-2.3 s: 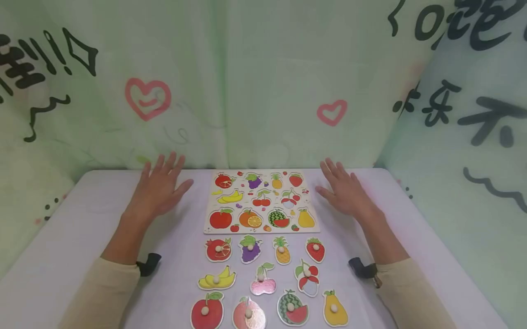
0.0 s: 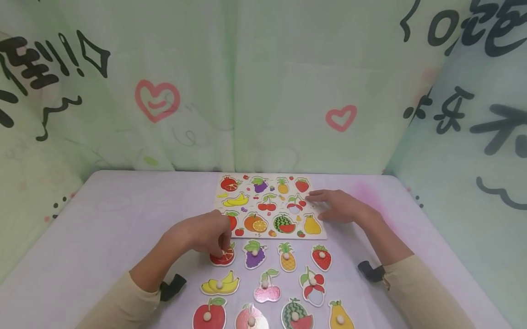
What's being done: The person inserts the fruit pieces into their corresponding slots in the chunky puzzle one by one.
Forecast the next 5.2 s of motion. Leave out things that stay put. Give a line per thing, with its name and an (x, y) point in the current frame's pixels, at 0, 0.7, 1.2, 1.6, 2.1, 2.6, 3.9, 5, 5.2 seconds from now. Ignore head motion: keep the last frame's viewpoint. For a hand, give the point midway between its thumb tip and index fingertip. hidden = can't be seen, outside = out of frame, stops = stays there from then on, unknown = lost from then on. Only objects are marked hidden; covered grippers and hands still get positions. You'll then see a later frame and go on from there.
red pomegranate puzzle piece: (222, 255) (221, 254) (220, 239) (223, 217) (224, 195) (228, 187) stops
left hand: (235, 254) (233, 252) (231, 237) (233, 217) (234, 197) (236, 188) (239, 186) (241, 189) (241, 191)

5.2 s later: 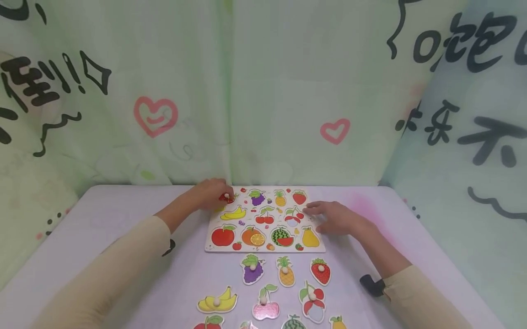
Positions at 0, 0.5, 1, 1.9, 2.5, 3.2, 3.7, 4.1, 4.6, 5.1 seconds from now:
purple grapes puzzle piece: (253, 269) (253, 269) (253, 269) (253, 271) (255, 272) (255, 241) (253, 219) (255, 202) (257, 197) (258, 198)
left hand: (238, 203) (242, 217) (259, 245) (264, 268) (266, 270) (266, 240) (264, 220) (265, 202) (266, 196) (268, 198)

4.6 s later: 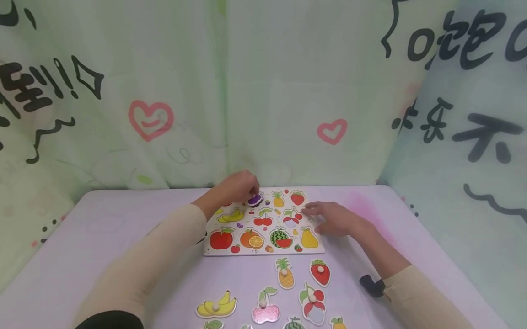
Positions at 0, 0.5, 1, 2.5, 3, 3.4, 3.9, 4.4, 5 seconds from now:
left hand: (264, 197) (266, 199) (267, 199) (271, 224) (279, 245) (287, 258) (292, 271) (294, 272) (294, 268)

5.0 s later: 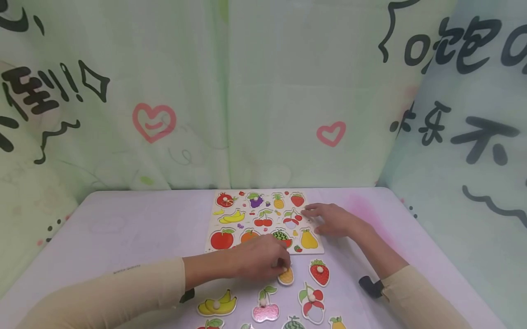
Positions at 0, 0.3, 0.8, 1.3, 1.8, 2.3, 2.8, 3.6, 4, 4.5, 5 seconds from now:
pineapple puzzle piece: (285, 272) (283, 264) (280, 240) (276, 219) (277, 207) (279, 201) stops
left hand: (294, 268) (292, 259) (289, 238) (285, 219) (286, 207) (288, 199) (287, 200) (288, 200) (288, 201) (291, 215) (302, 239)

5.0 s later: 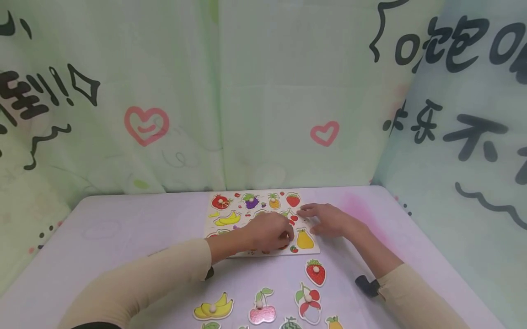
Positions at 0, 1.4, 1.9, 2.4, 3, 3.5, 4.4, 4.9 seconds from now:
red strawberry puzzle piece: (315, 272) (317, 274) (317, 274) (311, 267) (295, 255) (285, 238) (287, 207) (291, 202)
left hand: (298, 239) (323, 268) (323, 269) (317, 261) (304, 250) (296, 235) (296, 206) (299, 200)

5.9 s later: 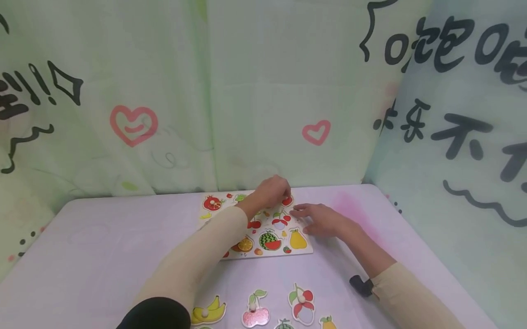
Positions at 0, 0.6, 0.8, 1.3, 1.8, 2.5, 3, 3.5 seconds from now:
left hand: (295, 198) (295, 198) (295, 198) (297, 201) (297, 203) (272, 228) (242, 266) (220, 307)

